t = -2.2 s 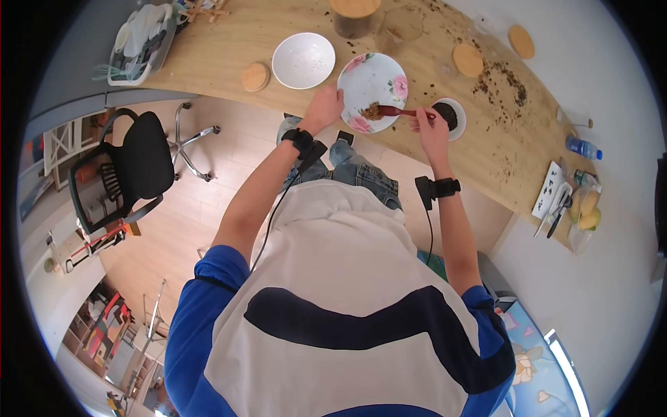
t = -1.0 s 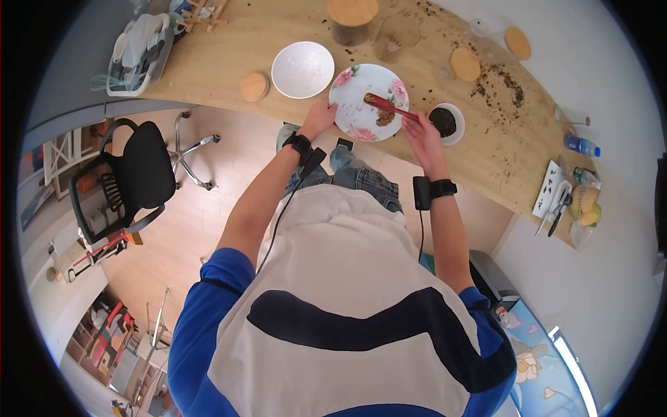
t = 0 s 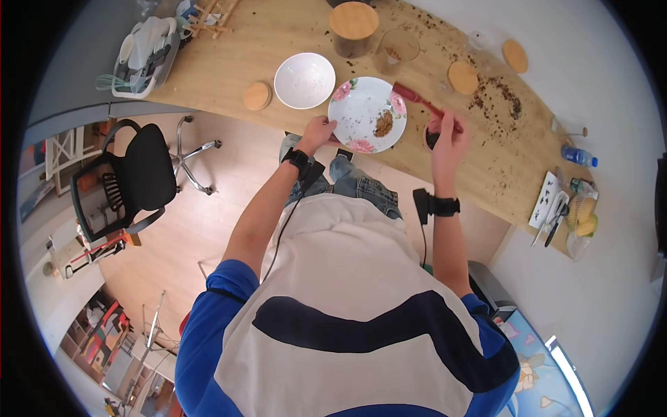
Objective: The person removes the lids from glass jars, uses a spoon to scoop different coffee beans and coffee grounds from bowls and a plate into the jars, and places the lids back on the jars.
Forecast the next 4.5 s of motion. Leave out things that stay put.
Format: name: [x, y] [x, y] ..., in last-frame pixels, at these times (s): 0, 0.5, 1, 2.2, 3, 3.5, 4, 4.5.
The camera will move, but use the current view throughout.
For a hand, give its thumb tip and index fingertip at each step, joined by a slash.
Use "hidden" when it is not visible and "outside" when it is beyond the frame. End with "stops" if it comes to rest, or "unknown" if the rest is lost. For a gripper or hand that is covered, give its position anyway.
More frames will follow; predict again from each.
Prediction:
red wooden spoon: [419, 100] [383, 125] [367, 109] stops
round wooden lid: [257, 96] [257, 96] [257, 96] [288, 88] [403, 39] [398, 42] [406, 38] [402, 42]
left hand: [336, 121]/[337, 126] [327, 128]/[328, 136] [271, 123]/[264, 124] [280, 82]/[288, 70] [296, 89]/[308, 93] [365, 69]/[369, 44] [392, 50]/[399, 33] [399, 48]/[402, 40]
right hand: [444, 114]/[441, 111] [388, 148]/[394, 147] [387, 147]/[388, 153] [318, 105]/[335, 91] [388, 47]/[416, 42] [385, 57]/[410, 31] stops

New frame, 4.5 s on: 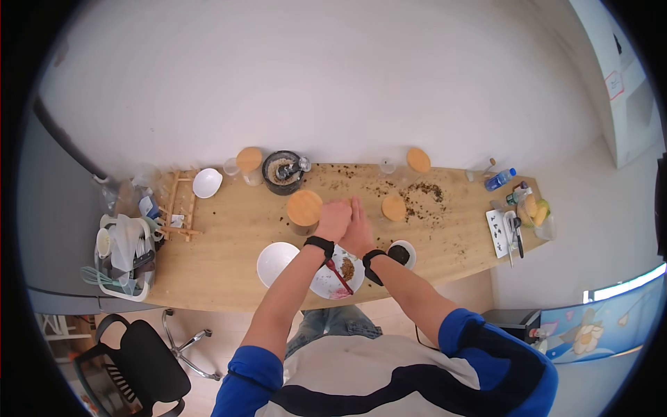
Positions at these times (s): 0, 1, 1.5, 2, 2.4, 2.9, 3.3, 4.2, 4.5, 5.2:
red wooden spoon: [339, 275] [339, 275] [339, 275] [339, 275] [339, 275] [339, 275] [339, 275] [339, 275] [339, 275] [371, 265]
round wooden lid: [394, 207] [393, 208] [395, 212] [403, 222] [403, 221] [403, 222] [425, 220] [420, 260] [430, 260] [430, 260]
clear glass jar: [388, 215] hidden hidden [388, 231] [386, 231] [383, 232] [377, 224] [373, 214] stops
left hand: [343, 215]/[342, 208] [341, 222]/[339, 214] [348, 217]/[344, 212] [399, 240]/[387, 218] [396, 236]/[385, 218] [395, 240]/[383, 219] [385, 235]/[366, 218] [369, 260]/[367, 266] [330, 259]/[331, 265] [344, 257]/[341, 265]
right hand: [336, 229]/[344, 201] [381, 216]/[391, 198] [386, 224]/[392, 201] [391, 237]/[395, 213] [389, 236]/[393, 212] [389, 234]/[392, 213] [422, 213]/[422, 214] [415, 259]/[423, 252] [359, 271]/[362, 270] [390, 260]/[391, 259]

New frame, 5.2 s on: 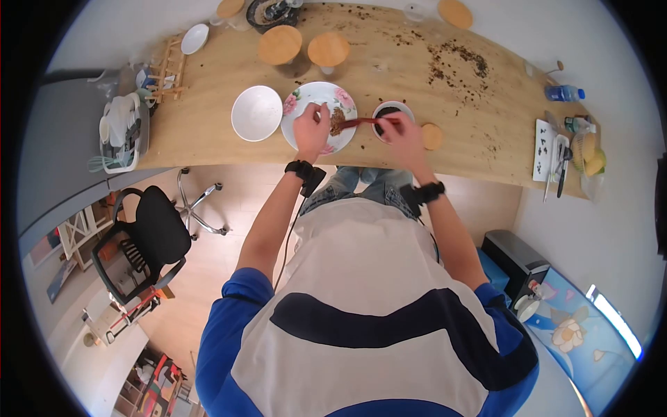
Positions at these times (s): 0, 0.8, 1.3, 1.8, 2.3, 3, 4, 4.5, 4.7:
red wooden spoon: [357, 122] [410, 125] [402, 125] [403, 124] [407, 121] [410, 111] [412, 62] [403, 63] [411, 65]
left hand: [324, 106]/[321, 115] [371, 125]/[374, 113] [370, 121]/[371, 113] [368, 120]/[374, 109] [357, 111]/[356, 110] [372, 87]/[390, 84] [357, 30]/[375, 28] [384, 39]/[398, 42] [390, 46]/[402, 41]
right hand: [384, 121]/[386, 120] [414, 138]/[417, 132] [425, 124]/[417, 127] [425, 122]/[417, 125] [436, 123]/[427, 124] [446, 117]/[434, 116] [448, 67]/[436, 68] [405, 67]/[407, 61] [418, 69]/[419, 64]

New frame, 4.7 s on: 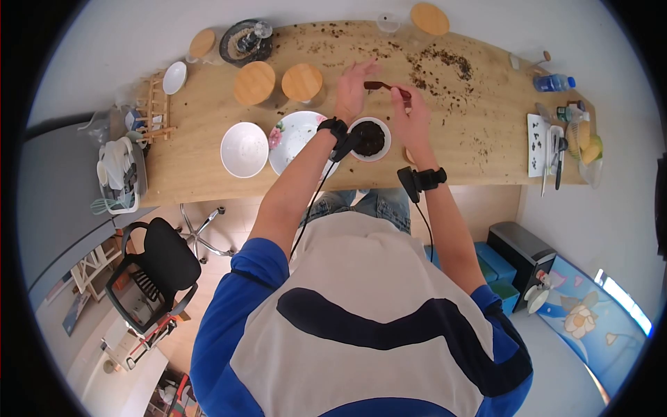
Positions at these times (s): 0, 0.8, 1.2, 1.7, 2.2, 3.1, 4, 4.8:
red wooden spoon: [387, 88] [376, 136] [391, 135] [384, 139] [385, 138] [386, 133] [381, 96] [377, 91]
left hand: [363, 70]/[376, 61] [350, 144]/[347, 156] [355, 149]/[359, 153] [353, 147]/[354, 156] [352, 147]/[355, 153] [331, 116]/[347, 111] [328, 71]/[347, 61] [328, 63]/[348, 58]
right hand: [393, 92]/[394, 86] [386, 151]/[387, 144] [393, 149]/[395, 143] [405, 134]/[399, 136] [410, 135]/[401, 137] [421, 134]/[409, 134] [422, 100]/[410, 100] [383, 102]/[385, 94]

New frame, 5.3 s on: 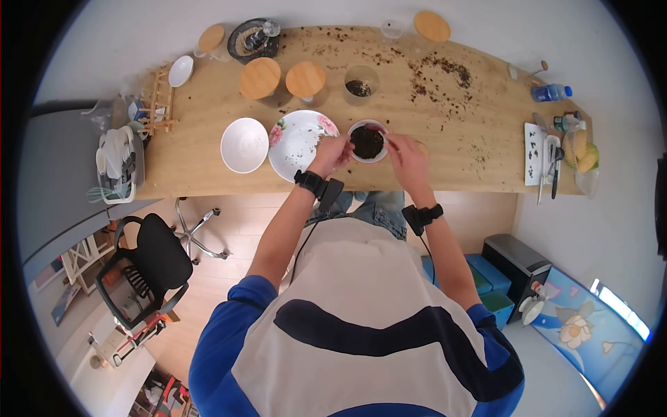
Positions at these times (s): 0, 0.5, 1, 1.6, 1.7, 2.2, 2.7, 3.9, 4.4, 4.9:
red wooden spoon: [381, 133] [394, 139] [391, 147] [386, 142] [385, 141] [390, 138] [389, 138] [391, 122] [393, 80] [412, 97]
left hand: [346, 134]/[351, 144] [354, 150]/[357, 154] [356, 146]/[355, 157] [351, 143]/[347, 153] [350, 143]/[348, 152] [350, 144]/[351, 155] [351, 144]/[352, 157] [327, 101]/[347, 101] [329, 60]/[349, 53] [325, 84]/[339, 90]
right hand: [393, 143]/[395, 138] [397, 147]/[399, 142] [412, 141]/[407, 145] [409, 139]/[400, 142] [410, 139]/[400, 141] [420, 139]/[410, 140] [418, 138]/[408, 139] [426, 122]/[414, 124] [427, 82]/[416, 83] [430, 110]/[427, 105]

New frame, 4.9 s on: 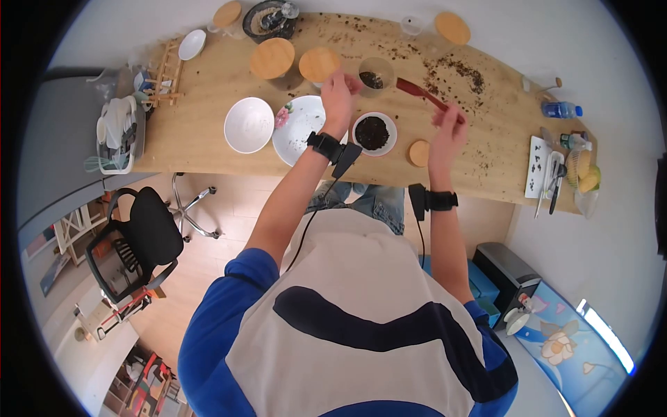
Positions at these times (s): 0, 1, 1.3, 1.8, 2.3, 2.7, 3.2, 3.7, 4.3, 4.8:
red wooden spoon: [426, 95] [400, 137] [395, 134] [394, 134] [400, 135] [400, 137] [401, 135] [402, 127] [400, 76] [402, 124]
left hand: [339, 71]/[353, 79] [360, 137]/[355, 144] [364, 139]/[359, 144] [361, 136]/[357, 141] [359, 141]/[359, 148] [357, 135]/[359, 142] [358, 134]/[359, 144] [356, 135]/[357, 141] stops
right hand: [443, 110]/[440, 104] [413, 138]/[414, 138] [419, 134]/[412, 136] [416, 134]/[406, 136] [427, 138]/[417, 138] [428, 141]/[418, 140] [430, 140]/[419, 140] [433, 133]/[423, 133] [428, 81]/[420, 81] [418, 136]/[420, 130]

